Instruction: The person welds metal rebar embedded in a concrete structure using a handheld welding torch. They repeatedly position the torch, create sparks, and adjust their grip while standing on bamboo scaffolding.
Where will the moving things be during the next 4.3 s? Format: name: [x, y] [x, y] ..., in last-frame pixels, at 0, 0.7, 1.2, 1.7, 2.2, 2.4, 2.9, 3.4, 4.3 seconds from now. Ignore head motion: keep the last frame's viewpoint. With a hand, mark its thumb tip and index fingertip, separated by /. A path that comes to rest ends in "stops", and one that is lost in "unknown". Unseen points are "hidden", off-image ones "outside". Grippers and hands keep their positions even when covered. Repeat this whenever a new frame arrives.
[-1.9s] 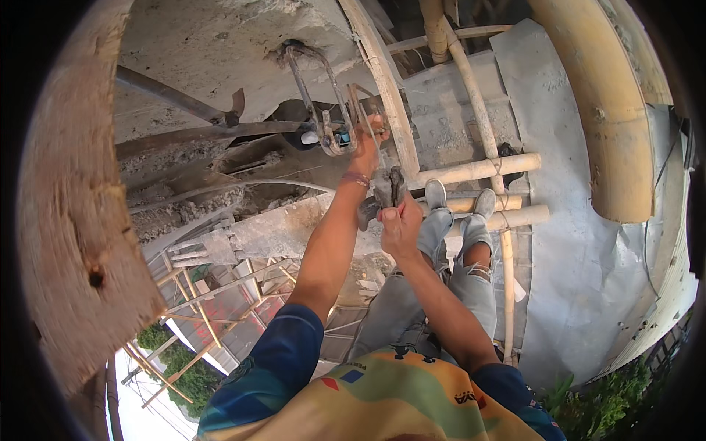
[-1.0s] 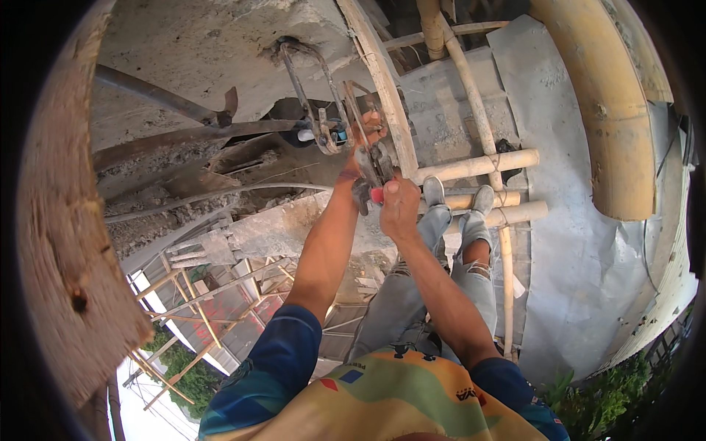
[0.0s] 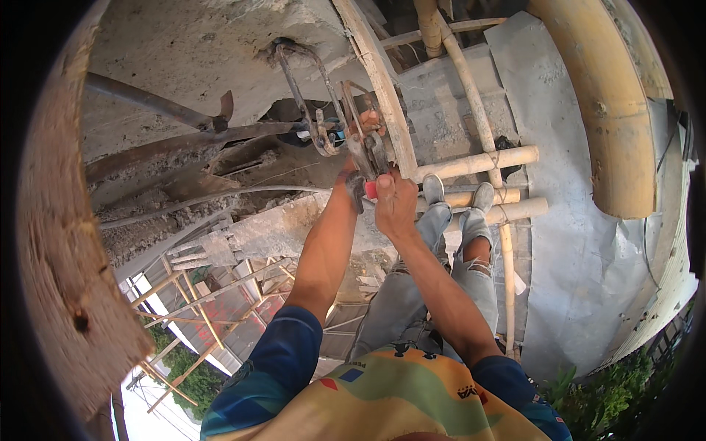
red and black welding electrode holder: [368, 166] [371, 167] [368, 164] [368, 163] [369, 160] [370, 163] [381, 196] [384, 193] [379, 183]
right hand: [380, 173]/[377, 191] [380, 178]/[379, 190] [381, 173]/[376, 189] [378, 175]/[379, 162] [381, 168]/[369, 179] [378, 172]/[368, 190] [395, 213]/[386, 202] [398, 205]/[384, 197] [390, 196]/[379, 192]

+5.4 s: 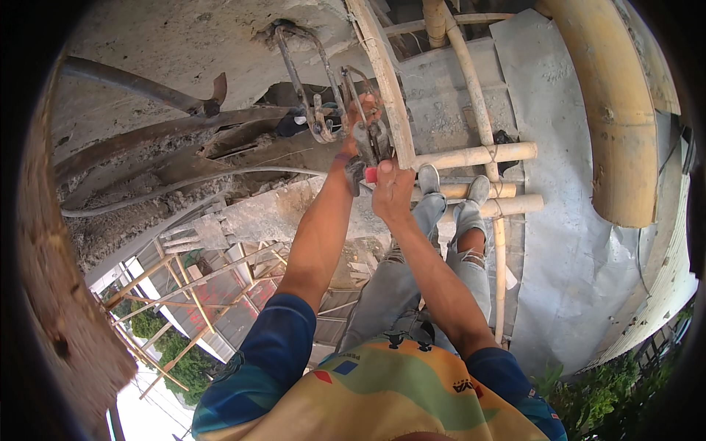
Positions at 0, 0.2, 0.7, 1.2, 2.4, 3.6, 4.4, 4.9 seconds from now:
red and black welding electrode holder: [371, 151] [369, 148] [369, 148] [385, 209] [381, 194] [373, 186] [377, 180] [379, 180]
left hand: [357, 99]/[377, 96] [356, 99]/[377, 95] [353, 101]/[375, 96] [364, 96]/[374, 98] [366, 98]/[370, 94] [369, 111]/[366, 99] [371, 101]/[375, 97] [366, 98]/[374, 98]
right hand: [383, 161]/[374, 174] [383, 158]/[374, 171] [380, 158]/[370, 172] [398, 223]/[383, 198] [396, 207]/[378, 183] [390, 200]/[370, 179] [391, 193]/[375, 178] [395, 196]/[379, 174]

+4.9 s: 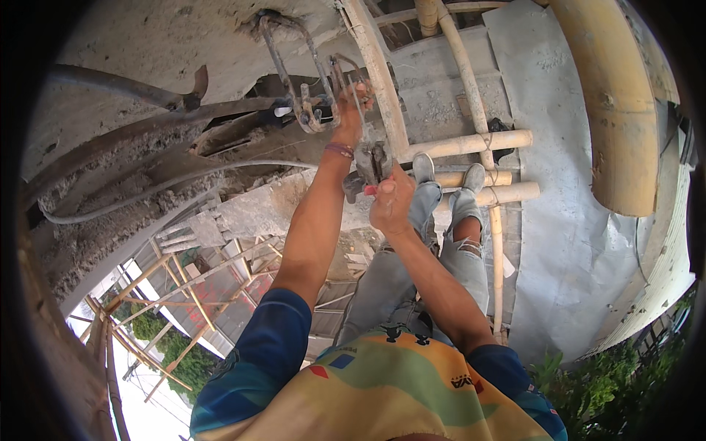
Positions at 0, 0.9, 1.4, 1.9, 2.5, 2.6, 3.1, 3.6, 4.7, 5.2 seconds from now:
red and black welding electrode holder: [372, 170] [365, 145] [362, 142] [358, 136] [356, 134] [356, 134] [356, 133] [355, 133] [378, 175] [449, 205]
right hand: [389, 185]/[372, 164] [382, 155]/[372, 175] [374, 153]/[365, 166] [374, 150]/[365, 159] [372, 148]/[366, 155] [371, 147]/[367, 155] [371, 144]/[367, 151] [371, 145]/[365, 149] [391, 187]/[373, 169] [471, 206]/[437, 195]

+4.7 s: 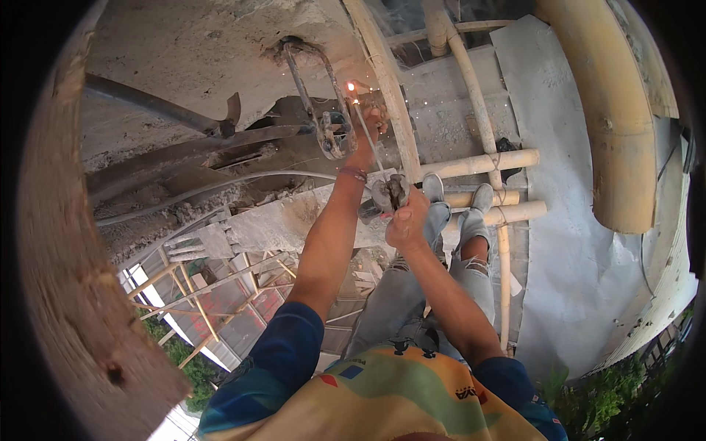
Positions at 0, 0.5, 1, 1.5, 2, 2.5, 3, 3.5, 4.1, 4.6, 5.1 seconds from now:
red and black welding electrode holder: [390, 197] [457, 226] [489, 226] [493, 223] [491, 227] [492, 226] [494, 231] [507, 247] [499, 230] [505, 227] [512, 227]
left hand: [375, 109]/[382, 111] [380, 108]/[386, 110] [381, 110]/[383, 104] [388, 105]/[392, 104] [386, 102]/[393, 105] [385, 103]/[394, 103] [378, 101]/[371, 98] [362, 232]/[348, 209] outside unknown
right hand: [403, 210]/[386, 191] [478, 227]/[446, 216] [516, 223]/[486, 216] [528, 216]/[502, 201] [527, 219]/[500, 208] [528, 218]/[498, 207] [529, 222]/[498, 208] [555, 236]/[512, 226] [543, 221]/[504, 214] [548, 221]/[509, 213] [558, 212]/[510, 212]

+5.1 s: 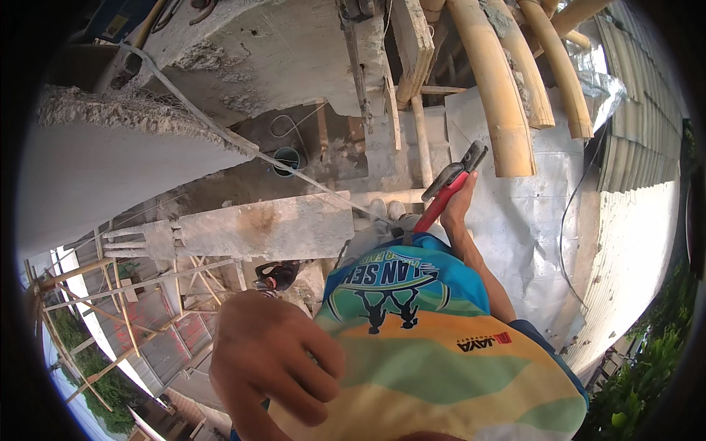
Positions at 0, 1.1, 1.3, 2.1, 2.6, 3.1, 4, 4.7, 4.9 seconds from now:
red and black welding electrode holder: [450, 184] [439, 195] [432, 201] [412, 248] [405, 244] [404, 248] [399, 251] [436, 253] [442, 245]
left hand: outside [105, 103]/[56, 153] [107, 100]/[58, 150] [131, 84]/[79, 120] [147, 77]/[99, 110] [157, 80]/[102, 113] [139, 77]/[84, 111] [115, 90]/[61, 137] [105, 96]/[56, 143]
right hand: [475, 173]/[448, 176] [460, 183]/[434, 192] [453, 188]/[428, 195] [445, 249]/[425, 234] [436, 245]/[414, 230] [435, 248]/[413, 235] [431, 252]/[412, 236] [468, 253]/[446, 243] [471, 242]/[450, 235]

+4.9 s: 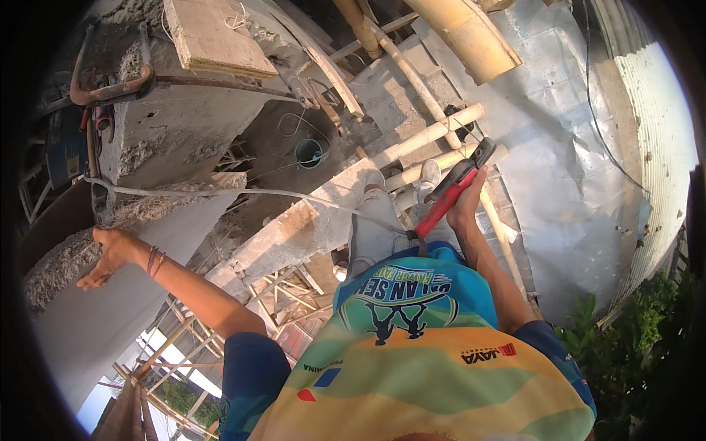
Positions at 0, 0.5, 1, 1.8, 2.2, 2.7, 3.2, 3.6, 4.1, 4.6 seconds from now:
red and black welding electrode holder: [456, 185] [443, 188] [430, 183] [380, 175] [348, 145] [338, 143] [331, 132] [327, 123] stops
left hand: [95, 228]/[81, 283] [87, 241]/[79, 294] [338, 135]/[326, 126] [333, 129]/[332, 124] [339, 132]/[339, 127] [337, 132]/[341, 127] [331, 124]/[336, 119] [327, 119]/[332, 115] stops
right hand: [487, 170]/[460, 171] [470, 170]/[448, 170] [454, 169]/[429, 174] [382, 172]/[370, 177] [358, 141]/[352, 155] [347, 141]/[346, 149] [344, 130]/[337, 137] [338, 122]/[335, 122] stops

